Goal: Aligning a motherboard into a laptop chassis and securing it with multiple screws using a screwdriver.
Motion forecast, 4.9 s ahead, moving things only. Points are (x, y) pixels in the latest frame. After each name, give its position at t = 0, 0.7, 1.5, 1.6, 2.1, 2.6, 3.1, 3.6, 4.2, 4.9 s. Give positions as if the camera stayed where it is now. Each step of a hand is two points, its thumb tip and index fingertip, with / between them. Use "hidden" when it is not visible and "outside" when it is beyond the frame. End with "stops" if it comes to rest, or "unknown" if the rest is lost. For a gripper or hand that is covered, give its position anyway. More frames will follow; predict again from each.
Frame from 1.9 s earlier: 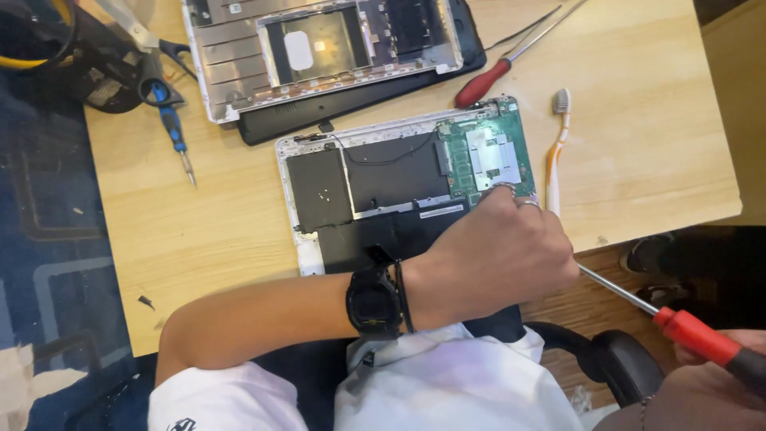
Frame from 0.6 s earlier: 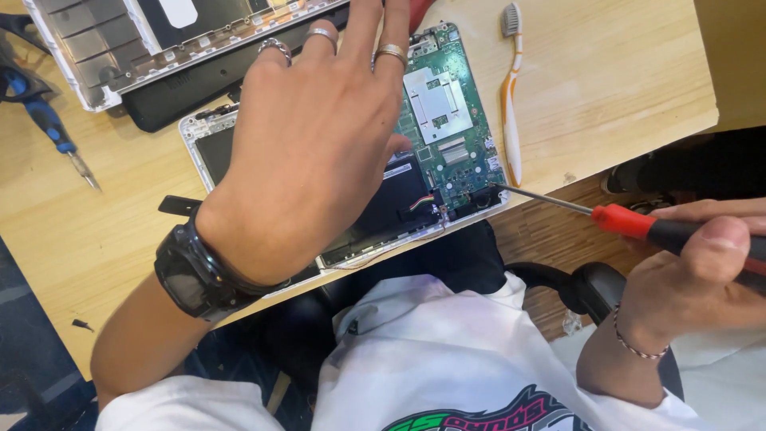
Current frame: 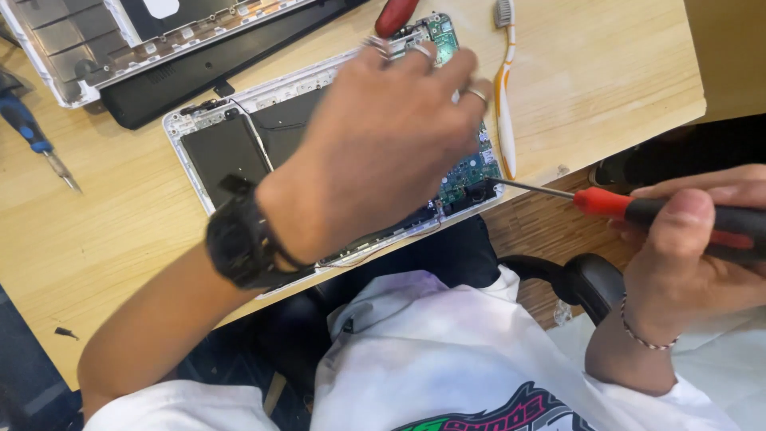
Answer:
red and black handled screwdriver: (604, 204) (574, 162) (548, 189) (547, 204) (564, 213) (577, 207) (571, 212) (570, 196) (559, 201) (551, 189)
left hand: (447, 135)/(468, 93) (518, 171)/(527, 182) (511, 188)/(532, 206) (532, 205)/(537, 206) (494, 192)/(538, 204) (549, 213)/(588, 170) (524, 204)/(532, 192) (543, 189)/(533, 194) (520, 190)/(542, 190) (534, 195)/(536, 196)
right hand: (691, 182)/(672, 199) (604, 155)/(638, 82) (636, 217)/(601, 140) (534, 230)/(610, 174) (541, 272)/(584, 172) (578, 232)/(661, 188) (551, 243)/(647, 198) (549, 225)/(667, 174) (621, 234)/(619, 174) (622, 211)/(609, 159)

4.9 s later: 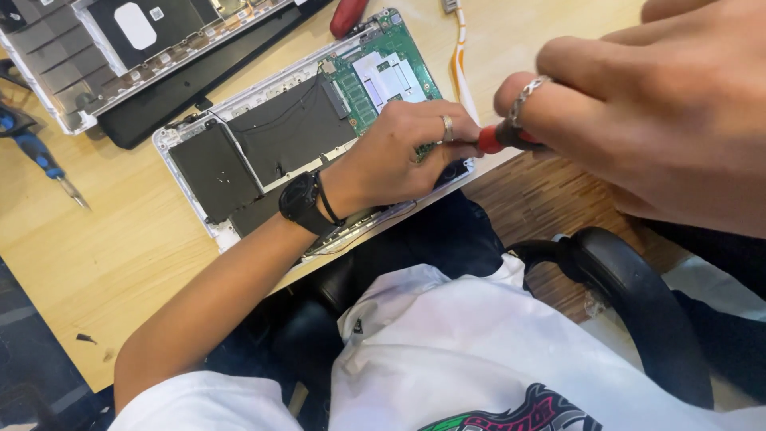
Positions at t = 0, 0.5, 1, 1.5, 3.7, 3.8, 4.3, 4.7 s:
red and black handled screwdriver: (492, 139) (507, 142) (521, 114) hidden hidden hidden (453, 78) (360, 104)
red handled long screwdriver: (351, 11) (351, 11) (351, 11) (351, 11) outside outside outside outside
left hand: (481, 149)/(482, 149) (473, 142)/(490, 153) (478, 145)/(490, 140) (450, 153)/(436, 162) outside outside (208, 102)/(155, 78) (229, 213)/(190, 193)
right hand: (564, 149)/(536, 99) (504, 160)/(585, 117) (515, 179)/(540, 130) (580, 132)/(551, 145) unknown

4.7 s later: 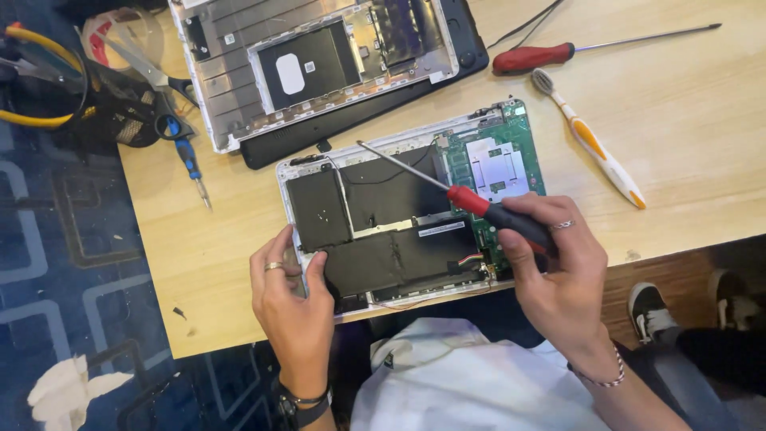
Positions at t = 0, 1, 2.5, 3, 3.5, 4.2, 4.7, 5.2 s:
red and black handled screwdriver: (470, 201) (703, 307) (673, 298) (665, 273) (628, 295) (708, 144) (654, 101) (657, 98)
left hand: (321, 253)/(295, 227) (460, 277)/(464, 257) (457, 279)/(466, 260) (577, 279)/(607, 272) (565, 288)/(606, 277) (354, 274)/(357, 254) (288, 220)/(293, 206) (285, 94)/(290, 92)
right hand: (510, 228)/(514, 203) outside (739, 333)/outside (605, 284)/(724, 266) (578, 308)/(685, 282) (731, 186)/outside (655, 142)/(690, 141) (532, 72)/(524, 46)

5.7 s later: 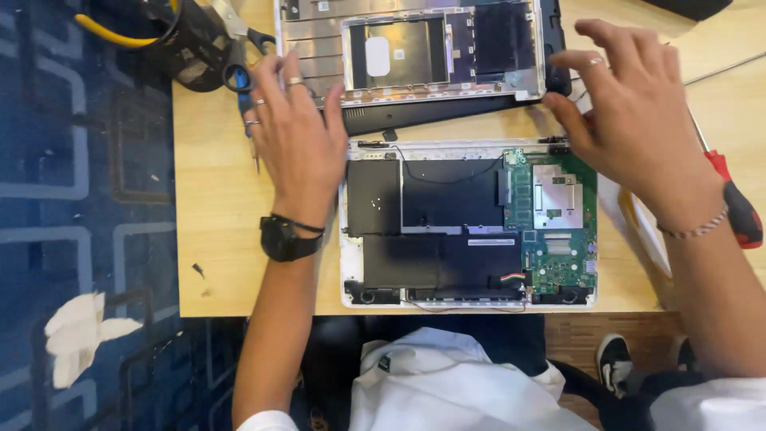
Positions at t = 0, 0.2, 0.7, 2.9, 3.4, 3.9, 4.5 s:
white laptop bottom cover: (409, 42) (409, 43) (420, 58) (524, 253) hidden hidden hidden
left hand: (334, 85)/(293, 57) (336, 90)/(294, 61) (341, 90)/(302, 57) (335, 211)/(307, 207) (320, 157)/(330, 150) (354, 174)/(373, 157) (341, 181)/(374, 165)
right hand: (547, 103)/(558, 66) (499, 109)/(506, 66) (543, 65)/(543, 52) unknown

